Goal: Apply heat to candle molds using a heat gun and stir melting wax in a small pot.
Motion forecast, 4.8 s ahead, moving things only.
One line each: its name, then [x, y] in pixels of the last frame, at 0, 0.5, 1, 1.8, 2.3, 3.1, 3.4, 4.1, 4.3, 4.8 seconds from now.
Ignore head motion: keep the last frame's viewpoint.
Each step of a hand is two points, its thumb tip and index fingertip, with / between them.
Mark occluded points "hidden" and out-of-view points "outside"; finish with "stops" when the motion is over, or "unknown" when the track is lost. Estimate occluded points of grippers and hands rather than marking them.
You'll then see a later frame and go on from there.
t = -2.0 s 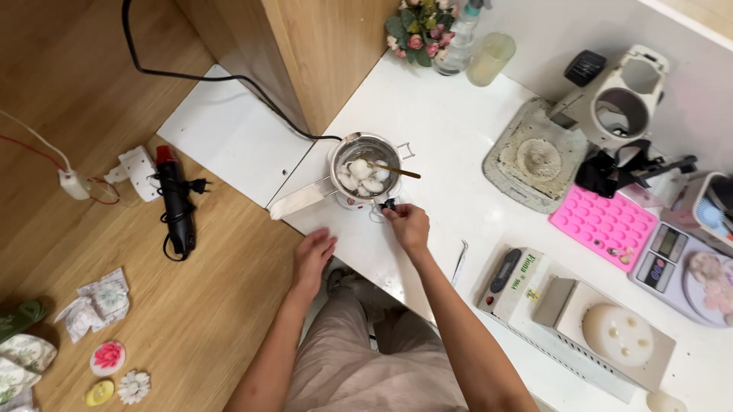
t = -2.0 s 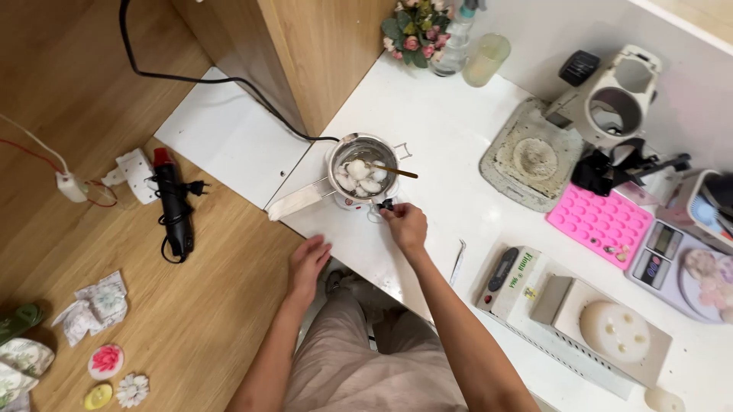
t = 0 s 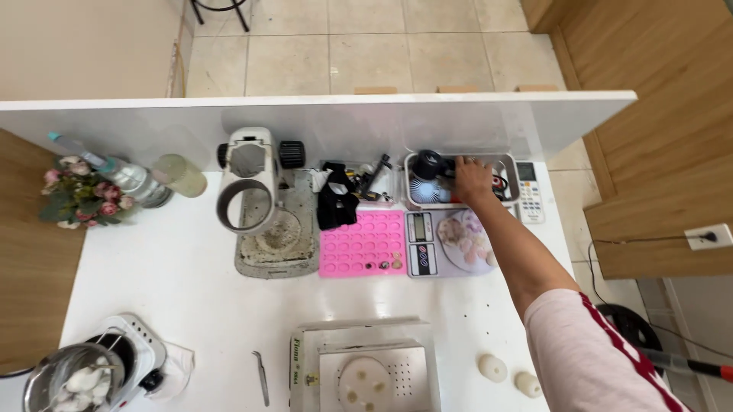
black handheld blower: [435, 167] [500, 156] outside outside outside outside outside outside outside outside
round white silicone candle mold: [364, 385] [364, 385] [364, 385] [364, 385] [383, 393] [383, 387] [379, 397] [383, 400] [385, 394] [382, 403]
right hand: [450, 181]/[461, 157] [492, 181]/[509, 181] outside outside outside outside outside outside outside outside

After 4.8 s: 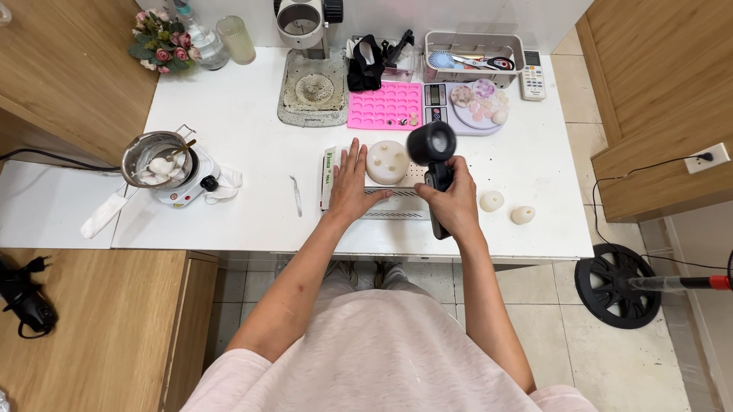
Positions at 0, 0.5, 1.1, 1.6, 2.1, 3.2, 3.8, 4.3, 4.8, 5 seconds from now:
black handheld blower: [436, 171] [427, 171] [409, 159] [416, 157] [431, 153] [426, 164] [431, 163] [430, 165] [439, 166] [443, 165]
gold stirring spoon: [182, 148] [182, 148] [182, 148] [182, 148] [182, 148] [182, 148] [182, 148] [182, 148] [168, 151] [163, 153]
left hand: [393, 199]/[360, 145] [387, 198]/[361, 143] [377, 204]/[362, 140] [378, 205]/[361, 139] [377, 203]/[361, 140] [377, 203]/[358, 138] [375, 204]/[357, 140] [243, 150]/[231, 124] [170, 153]/[177, 149] [123, 143]/[119, 143]
right hand: [416, 189]/[435, 169] [409, 190]/[429, 170] [402, 185]/[417, 157] [406, 182]/[423, 154] [415, 171]/[434, 147] [410, 184]/[428, 162] [412, 181]/[434, 163] [413, 184]/[432, 168] [425, 187]/[438, 171] [427, 183]/[443, 171]

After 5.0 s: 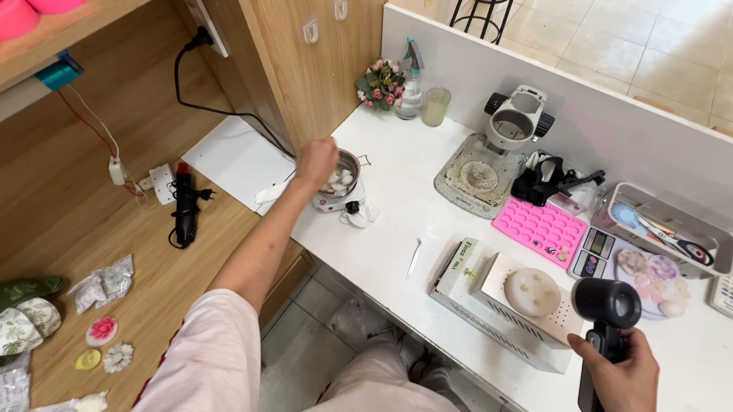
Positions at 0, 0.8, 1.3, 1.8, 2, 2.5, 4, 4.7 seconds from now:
black handheld blower: [605, 332] [610, 342] [605, 345] [606, 346] [608, 346] [607, 344] [596, 335] [596, 326]
gold stirring spoon: [346, 167] [330, 164] [334, 174] [322, 166] [325, 160] [317, 159] [347, 189] [347, 189]
left hand: [335, 151]/[332, 150] [325, 159]/[321, 160] [329, 175]/[324, 178] [322, 172]/[318, 173] [325, 176]/[320, 175] [319, 176]/[314, 175] [524, 323]/[524, 252] [523, 321]/[522, 250]
right hand: [574, 338]/[599, 337] [578, 345]/[604, 347] [575, 349]/[601, 352] [574, 350]/[599, 351] [577, 349]/[600, 350] [576, 348]/[601, 350] [571, 340]/[603, 331] [572, 334]/[605, 328]

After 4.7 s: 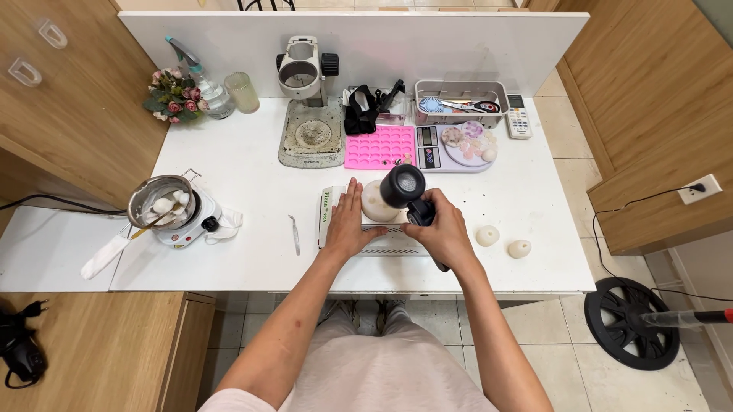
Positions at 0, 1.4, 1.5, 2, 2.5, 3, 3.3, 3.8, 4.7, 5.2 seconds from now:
black handheld blower: [416, 207] [417, 206] [413, 210] [427, 209] [417, 208] [273, 251] [298, 229] [316, 220] [320, 229] [320, 233]
metal tweezers: [295, 235] [295, 235] [295, 235] [295, 235] [295, 235] [295, 235] [295, 235] [287, 247] [396, 209] [385, 202]
left hand: [388, 237]/[355, 183] [387, 235]/[356, 184] [386, 233]/[356, 182] [362, 201]/[365, 193] [363, 202]/[360, 186] [264, 244]/[281, 251] [291, 219]/[306, 230] [314, 208]/[326, 224] [317, 216]/[331, 228] [318, 221]/[331, 229]
right hand: [404, 224]/[423, 204] [401, 223]/[421, 204] [397, 226]/[415, 206] [409, 223]/[426, 208] [396, 222]/[413, 208] [307, 264]/[306, 249] [288, 277]/[281, 255] [284, 283]/[282, 268] [404, 207]/[396, 204] [400, 199]/[387, 201]

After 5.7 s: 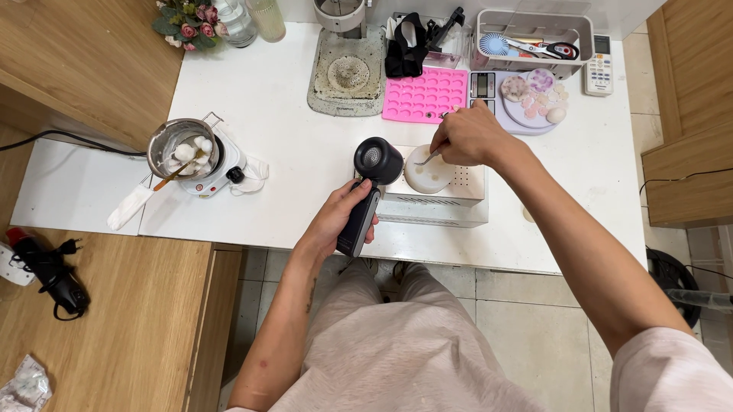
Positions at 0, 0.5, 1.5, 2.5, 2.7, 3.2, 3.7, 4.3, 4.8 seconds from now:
black handheld blower: [366, 192] [364, 192] [413, 165] [380, 184] [385, 188] [398, 198] [484, 182] [483, 191] [487, 190]
metal tweezers: [431, 157] [410, 119] [180, 152] [481, 177] [539, 182] [497, 221] hidden hidden hidden
left hand: [369, 178]/[378, 190] [363, 182]/[372, 189] [404, 205]/[407, 194] [382, 177]/[394, 186] [386, 178]/[396, 186] [401, 193]/[408, 199] [456, 190]/[461, 176] [438, 192]/[400, 135] [435, 199]/[410, 139]
right hand: [454, 156]/[438, 156] [438, 112]/[422, 110] [214, 135]/[203, 143] [441, 54]/[438, 28] [548, 201]/[553, 190] [495, 233]/[503, 225] [454, 205]/[480, 167] [459, 211]/[475, 189] [463, 206]/[483, 186]

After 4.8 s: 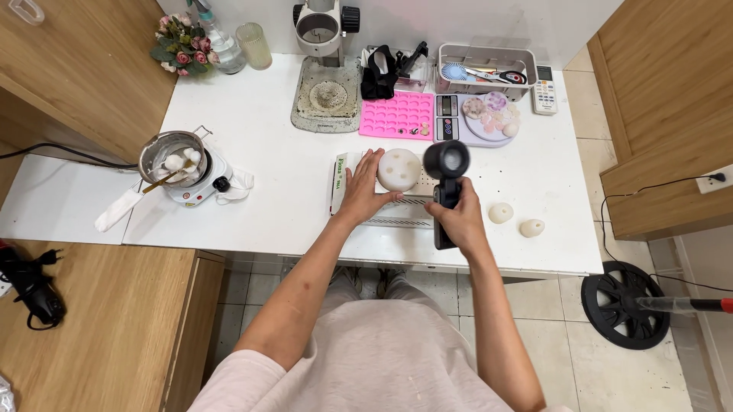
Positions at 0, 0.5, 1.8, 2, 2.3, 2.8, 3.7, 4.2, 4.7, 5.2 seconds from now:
left hand: [405, 202]/[380, 149] [405, 202]/[381, 150] [408, 196]/[389, 137] [412, 192]/[385, 140] [412, 198]/[375, 134] [403, 179]/[400, 162] [401, 171]/[398, 168] [392, 155]/[390, 153] [149, 153]/[148, 156] [303, 141]/[305, 135]

